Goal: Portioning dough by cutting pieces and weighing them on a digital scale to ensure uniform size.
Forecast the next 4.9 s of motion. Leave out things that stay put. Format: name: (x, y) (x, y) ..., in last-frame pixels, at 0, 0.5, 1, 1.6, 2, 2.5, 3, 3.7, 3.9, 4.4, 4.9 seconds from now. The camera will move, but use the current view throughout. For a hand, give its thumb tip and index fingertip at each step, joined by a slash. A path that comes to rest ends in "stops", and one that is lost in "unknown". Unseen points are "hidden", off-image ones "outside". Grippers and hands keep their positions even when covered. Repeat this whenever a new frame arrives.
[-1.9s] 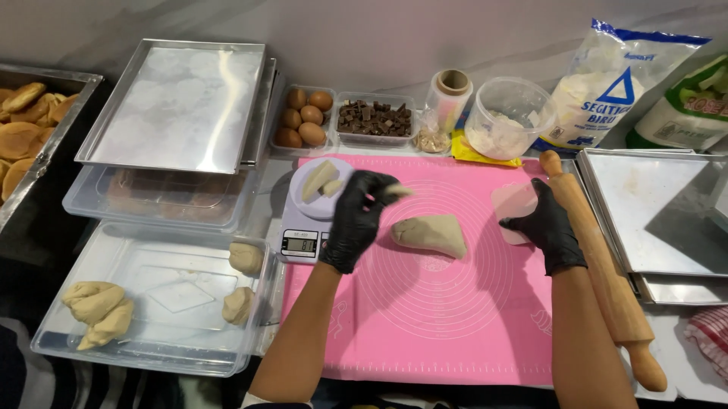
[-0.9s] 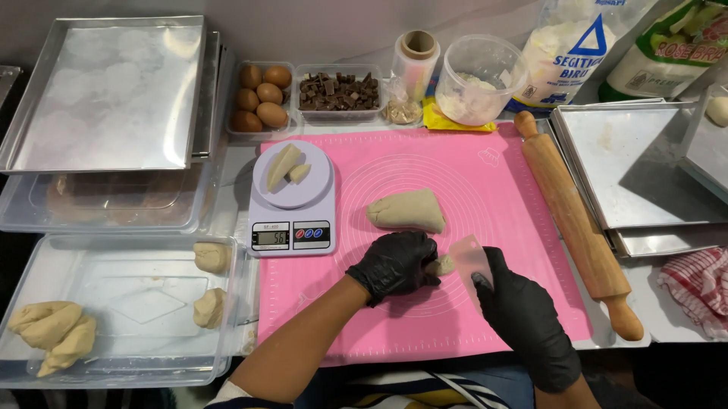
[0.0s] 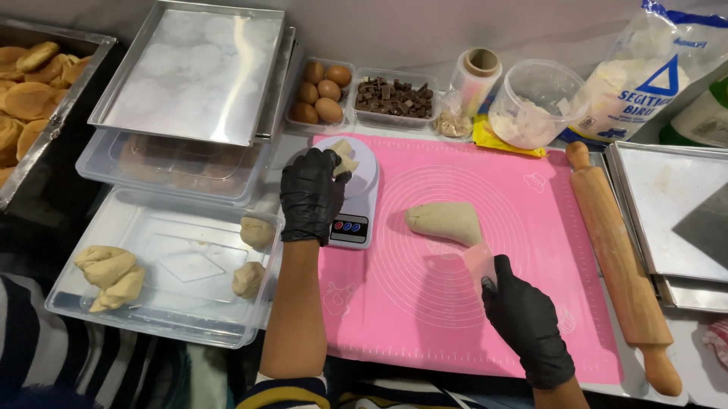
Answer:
pink plastic dough scraper: (480, 269) (480, 271) (481, 272) (481, 273) (528, 269) (540, 262) (544, 259) (540, 260) (539, 261) (539, 263) (532, 257)
small dough wedge: (346, 166) (337, 150) (346, 174) (349, 171) (406, 171) (433, 246) (452, 299) stops
small dough scrap: hidden hidden hidden hidden (477, 273) (474, 257) (470, 238) (348, 182) (348, 182) (348, 182) hidden
left hand: (347, 176)/(333, 165) (348, 151)/(337, 143) (308, 138)/(311, 150) (339, 180)/(347, 162) (402, 176)/(399, 164) (478, 286)/(497, 289) (472, 240)/(475, 243) (310, 135)/(309, 124) (315, 138)/(317, 126) (340, 146)/(339, 136) (357, 168)/(352, 145)
right hand: (487, 285)/(499, 269) (486, 283)/(502, 270) (487, 283)/(501, 273) (486, 284)/(501, 273) (533, 273)/(553, 258) (546, 263)/(554, 253) (551, 258)/(559, 249) (546, 260)/(554, 252) (545, 260)/(554, 253) (545, 261)/(554, 251) (528, 252)/(558, 235)

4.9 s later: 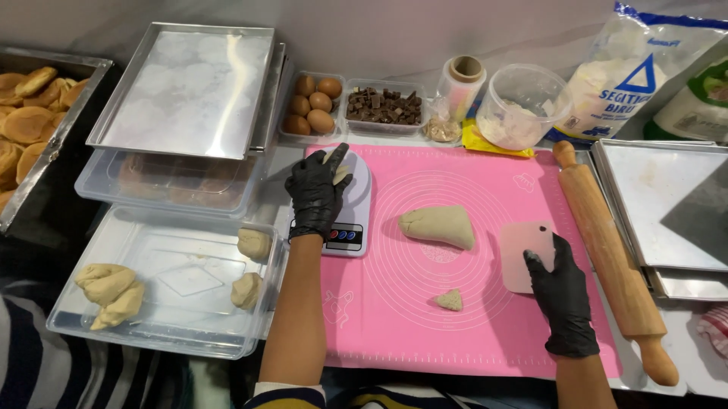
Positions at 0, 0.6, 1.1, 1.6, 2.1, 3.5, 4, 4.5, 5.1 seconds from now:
dough portion: (338, 170) (440, 185) (470, 195) (467, 198) (466, 200) (486, 201) (464, 205) (446, 208) (450, 212)
left hand: (352, 177)/(345, 154) (450, 165)/(449, 142) (463, 192)/(469, 180) (477, 199)/(469, 166) (478, 217)/(473, 169) (505, 220)/(489, 185) (487, 213)/(464, 165) (452, 179)/(463, 192) (448, 197)/(450, 193)
right hand: (522, 251)/(551, 233) (468, 193)/(479, 160) (461, 202)/(471, 187) (468, 203)/(474, 182) (451, 211)/(469, 180) (487, 204)/(479, 199) (479, 212)/(468, 206) (434, 246)/(456, 178) (445, 216)/(467, 173)

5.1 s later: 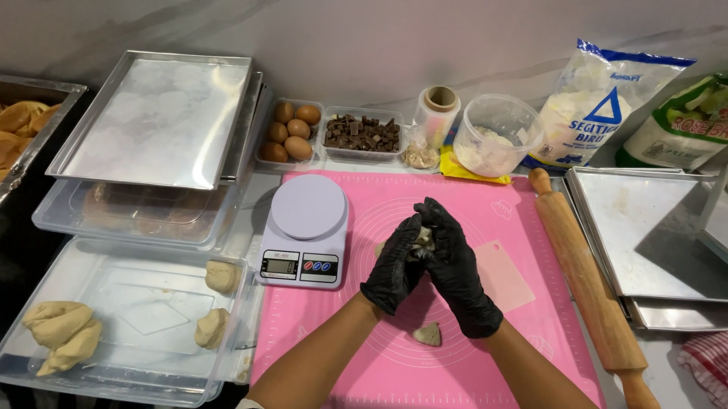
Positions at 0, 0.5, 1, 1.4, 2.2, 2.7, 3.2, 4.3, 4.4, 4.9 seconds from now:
large dough log: (400, 260) (400, 260) (400, 260) (400, 260) (400, 260) (413, 256) (409, 249) (410, 250) (410, 250) (418, 250)
dough portion: (422, 241) (384, 246) (273, 316) (188, 369) stops
small dough wedge: (429, 334) (429, 334) (429, 334) (429, 334) (429, 334) (429, 334) (429, 334) (313, 191) (312, 192) (303, 198)
left hand: (420, 225)/(423, 221) (415, 249)/(411, 229) (148, 330)/(159, 359) (192, 357)/(188, 337) (231, 309)/(217, 275) (385, 347)/(371, 293) (378, 332)/(368, 284) (325, 196)/(314, 180) (336, 192)/(314, 167) (409, 276)/(413, 239)
right hand: (416, 245)/(436, 203) (423, 251)/(426, 212) (413, 250)/(405, 240) (412, 249)/(404, 241) (419, 245)/(411, 236) (421, 244)/(416, 216) (420, 233)/(411, 216) (492, 239)/(497, 224) (489, 246)/(500, 224) (471, 252)/(490, 218)

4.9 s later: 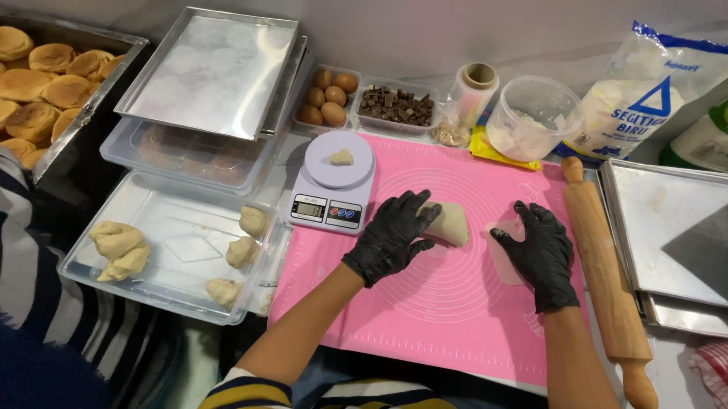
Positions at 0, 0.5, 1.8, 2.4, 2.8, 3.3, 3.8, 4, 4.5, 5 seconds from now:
pink plastic dough scraper: (504, 251) (504, 251) (504, 251) (504, 251) (504, 251) (504, 251) (513, 250) (517, 251) (511, 238) (478, 208)
small dough wedge: (340, 158) hidden (430, 202) (347, 157) stops
left hand: (431, 244)/(440, 209) (348, 169)/(346, 146) (445, 204)/(432, 185) (348, 161)/(344, 143) (311, 185)/(318, 182) (308, 250)/(296, 205) (413, 262)/(422, 224) (452, 249)/(466, 206) (452, 240)/(464, 198) (453, 243)/(461, 200)
right hand: (495, 231)/(519, 201) (500, 226)/(516, 202) (498, 228)/(517, 197) (517, 229)/(519, 206) (516, 234)/(520, 209) (514, 237)/(519, 209) (500, 254)/(538, 222) (504, 259)/(539, 227) (506, 241)/(529, 218) (475, 211)/(499, 176)

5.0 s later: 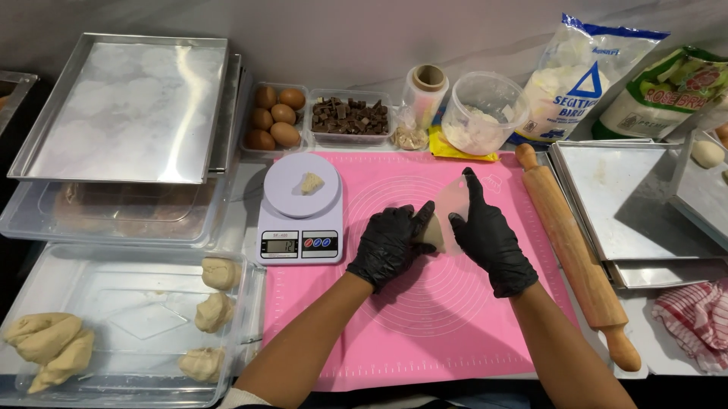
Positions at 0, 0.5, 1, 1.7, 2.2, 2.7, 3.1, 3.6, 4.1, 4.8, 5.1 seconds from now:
pink plastic dough scraper: (454, 212) (442, 213) (432, 214) (429, 215) (427, 210) (468, 206) (503, 202) (498, 198) stops
large dough log: (429, 232) (424, 229) (421, 231) (420, 233) (418, 232) (421, 230) (421, 229) (421, 224) (401, 233) stops
long dough slice: hidden hidden hidden hidden hidden hidden (454, 214) (452, 209) (317, 166) (294, 173) (294, 173)
left hand: (435, 250)/(434, 206) (432, 250)/(420, 199) (429, 252)/(420, 203) (429, 244)/(416, 206) (426, 236)/(415, 204) (428, 252)/(418, 202) (429, 248)/(420, 200) (430, 239)/(419, 229) (430, 288)/(420, 296) (428, 284)/(418, 296) (432, 283)/(423, 292)
right hand: (452, 216)/(467, 177) (439, 216)/(453, 193) (434, 216)/(445, 191) (432, 217)/(439, 188) (430, 220)/(441, 193) (469, 205)/(483, 183) (504, 195)/(523, 171) (459, 225)/(459, 203) (330, 164)/(318, 149) (330, 146)/(321, 132) (333, 145)/(323, 137)

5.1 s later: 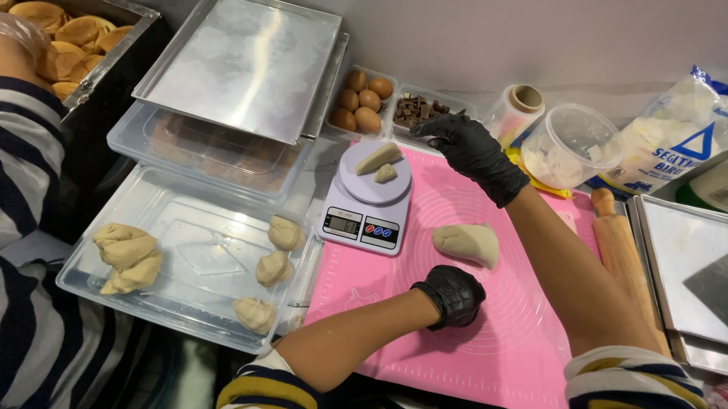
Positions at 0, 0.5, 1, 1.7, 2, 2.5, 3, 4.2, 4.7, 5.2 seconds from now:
long dough slice: (378, 158) (378, 158) (372, 171) (529, 231) (520, 249) (524, 259) (503, 270) (478, 245) (480, 235) (482, 225)
left hand: (480, 301)/(468, 307) (484, 301)/(473, 303) (484, 303)/(474, 300) (519, 291)/(520, 271) (558, 279)/(534, 256) (540, 277)/(529, 265) (498, 268)/(502, 251) (506, 238)/(506, 194) (468, 200)/(456, 243) (524, 226)/(519, 213)
right hand: (422, 140)/(415, 131) (399, 148)/(387, 135) (373, 185)/(365, 169) (545, 210)/(525, 207) (526, 249)/(523, 223) (577, 248)/(527, 241) (549, 256)/(533, 233) (558, 240)/(522, 218) (550, 238)/(515, 218) (556, 233)/(512, 222)

